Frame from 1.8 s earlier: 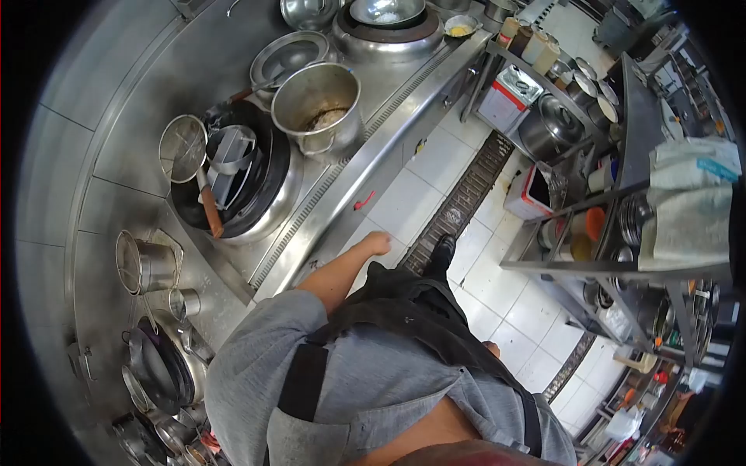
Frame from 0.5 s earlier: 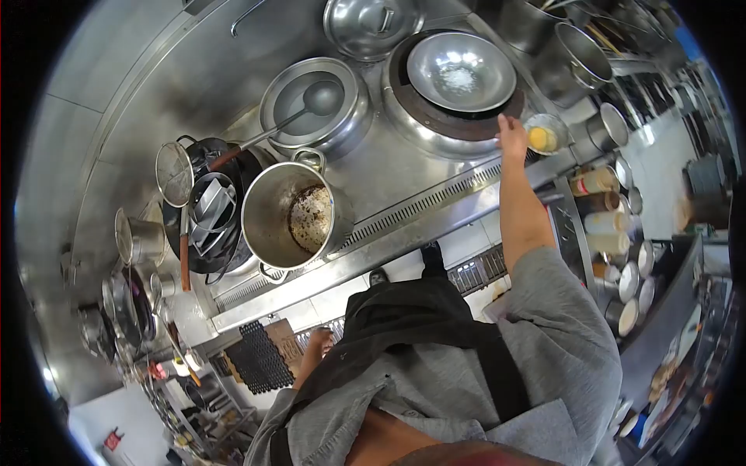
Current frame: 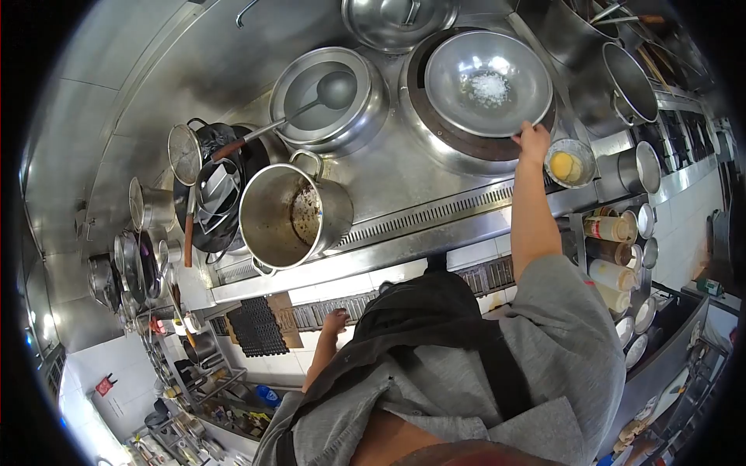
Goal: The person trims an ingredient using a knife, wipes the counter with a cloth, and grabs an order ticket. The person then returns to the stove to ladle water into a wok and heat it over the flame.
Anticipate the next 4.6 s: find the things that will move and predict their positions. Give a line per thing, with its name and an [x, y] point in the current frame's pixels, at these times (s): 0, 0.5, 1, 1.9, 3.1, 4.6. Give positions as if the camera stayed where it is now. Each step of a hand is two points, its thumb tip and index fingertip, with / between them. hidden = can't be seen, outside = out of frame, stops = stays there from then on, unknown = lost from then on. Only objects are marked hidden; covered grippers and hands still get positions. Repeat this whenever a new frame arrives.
large steel bowl with white powder: [488, 84] [416, 177] [393, 185] stops
left hand: [348, 315]/[346, 311] [342, 324]/[342, 320] [338, 352]/[337, 347] [333, 337]/[334, 334] unknown
right hand: [524, 122]/[522, 128] [475, 210]/[476, 214] [447, 237]/[452, 233] [439, 314]/[442, 312] unknown

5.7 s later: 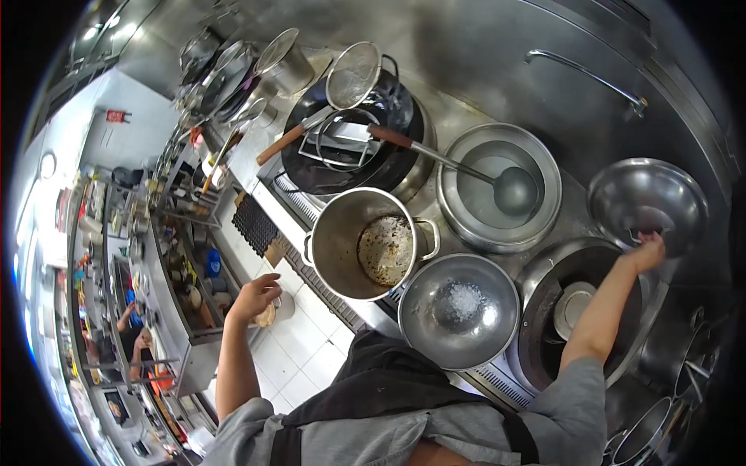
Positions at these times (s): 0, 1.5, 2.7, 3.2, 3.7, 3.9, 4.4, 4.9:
domed steel wok lid: [647, 207] [301, 118] [326, 133] stops
left hand: [279, 291]/[278, 278] [264, 367]/[265, 366] [250, 353]/[252, 349] [248, 315]/[252, 311] [273, 349]/[277, 345] [277, 358]/[281, 351] [282, 370]/[286, 365] [276, 371]/[279, 364]
right hand: [657, 233]/[655, 231] [282, 101]/[297, 84] [244, 234]/[250, 224] [355, 388]/[363, 386] [383, 409]/[390, 407] [394, 423]/[399, 422] [394, 410]/[401, 407] [401, 418]/[406, 415]

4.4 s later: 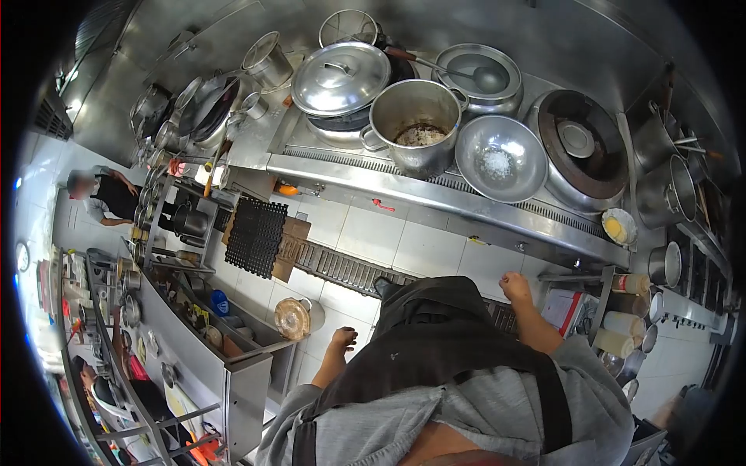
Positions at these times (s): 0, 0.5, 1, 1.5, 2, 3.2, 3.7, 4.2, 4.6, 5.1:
left hand: [357, 335]/[358, 331] [354, 332]/[353, 326] [355, 320]/[353, 316] [350, 333]/[348, 329] [331, 383]/[334, 384] [300, 399]/[305, 397] [334, 416]/[339, 413] [316, 403]/[318, 401] [328, 405]/[332, 405] [242, 391]/[239, 392]
right hand: [502, 283]/[504, 280] [511, 292]/[513, 289] [506, 302]/[509, 301] [511, 275]/[511, 275] [395, 267]/[397, 269] [300, 291]/[305, 292] [294, 296]/[299, 297] [306, 290]/[310, 285] [297, 290]/[299, 288] [244, 306]/[246, 305]

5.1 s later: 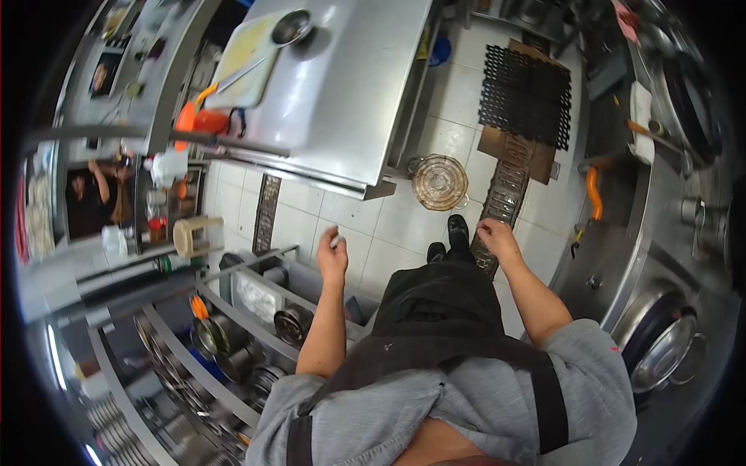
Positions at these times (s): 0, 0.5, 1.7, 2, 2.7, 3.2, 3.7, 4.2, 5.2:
plastic-covered steel pot: [439, 183] [439, 183] [440, 181] [438, 186] [446, 143] [414, 140] [416, 152] stops
left hand: [342, 239]/[336, 227] [386, 150]/[368, 131] [390, 145]/[361, 129] [381, 149]/[349, 141] [388, 142]/[363, 127] [387, 143]/[363, 129] [383, 148]/[359, 130] [316, 237]/[314, 227] [279, 289]/[283, 291]
right hand: [484, 229]/[484, 226] [598, 262]/[607, 257] [463, 193]/[469, 191] [464, 196]/[465, 198] [473, 162]/[472, 156] [428, 153]/[430, 147] [517, 222]/[520, 222] [425, 192]/[427, 191] [276, 218]/[278, 216]

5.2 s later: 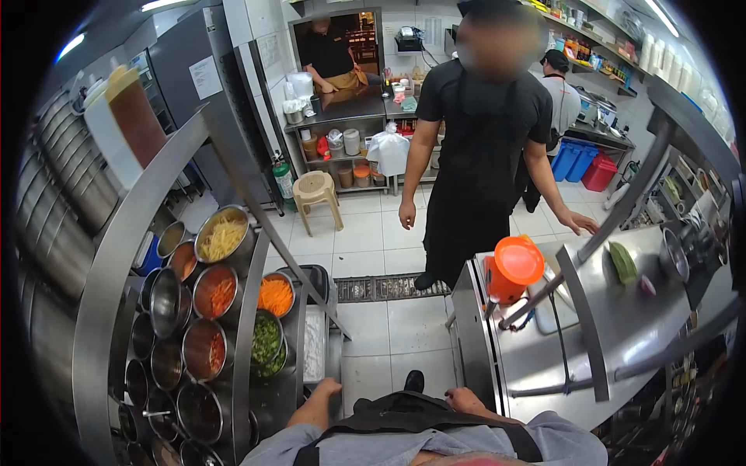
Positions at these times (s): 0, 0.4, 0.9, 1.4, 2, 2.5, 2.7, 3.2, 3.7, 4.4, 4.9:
left hand: [340, 388]/[335, 388] [349, 388]/[346, 389] [347, 301]/[344, 302] [371, 356]/[368, 360] [350, 395]/[346, 393] [355, 440]/[352, 440] outside outside outside outside outside
right hand: [449, 401]/[447, 396] [437, 337]/[437, 334] [446, 322]/[449, 321] [446, 350]/[445, 346] [449, 375]/[447, 370] [437, 449]/[436, 442] outside/[439, 465] outside outside outside outside

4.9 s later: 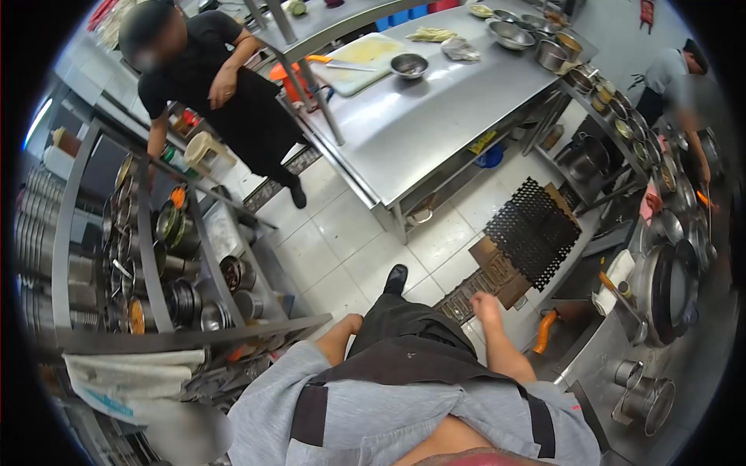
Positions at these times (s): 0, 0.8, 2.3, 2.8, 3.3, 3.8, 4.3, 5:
small steel bowl: [408, 66] [408, 66] [415, 60] [359, 143] [257, 164] [234, 152] [210, 148] [195, 195]
left hand: [365, 332]/[360, 327] [390, 176]/[386, 160] [420, 69]/[422, 70] [340, 156]/[343, 155] [247, 196]/[244, 184] [238, 164]/[233, 168] [214, 150]/[215, 156] [191, 197]/[199, 199]
right hand: [475, 300]/[473, 299] [456, 325]/[458, 325] [506, 247]/[506, 247] [421, 133]/[420, 133] [281, 157]/[285, 158] [261, 137]/[265, 143] [265, 135]/[270, 138] [245, 132]/[249, 132]

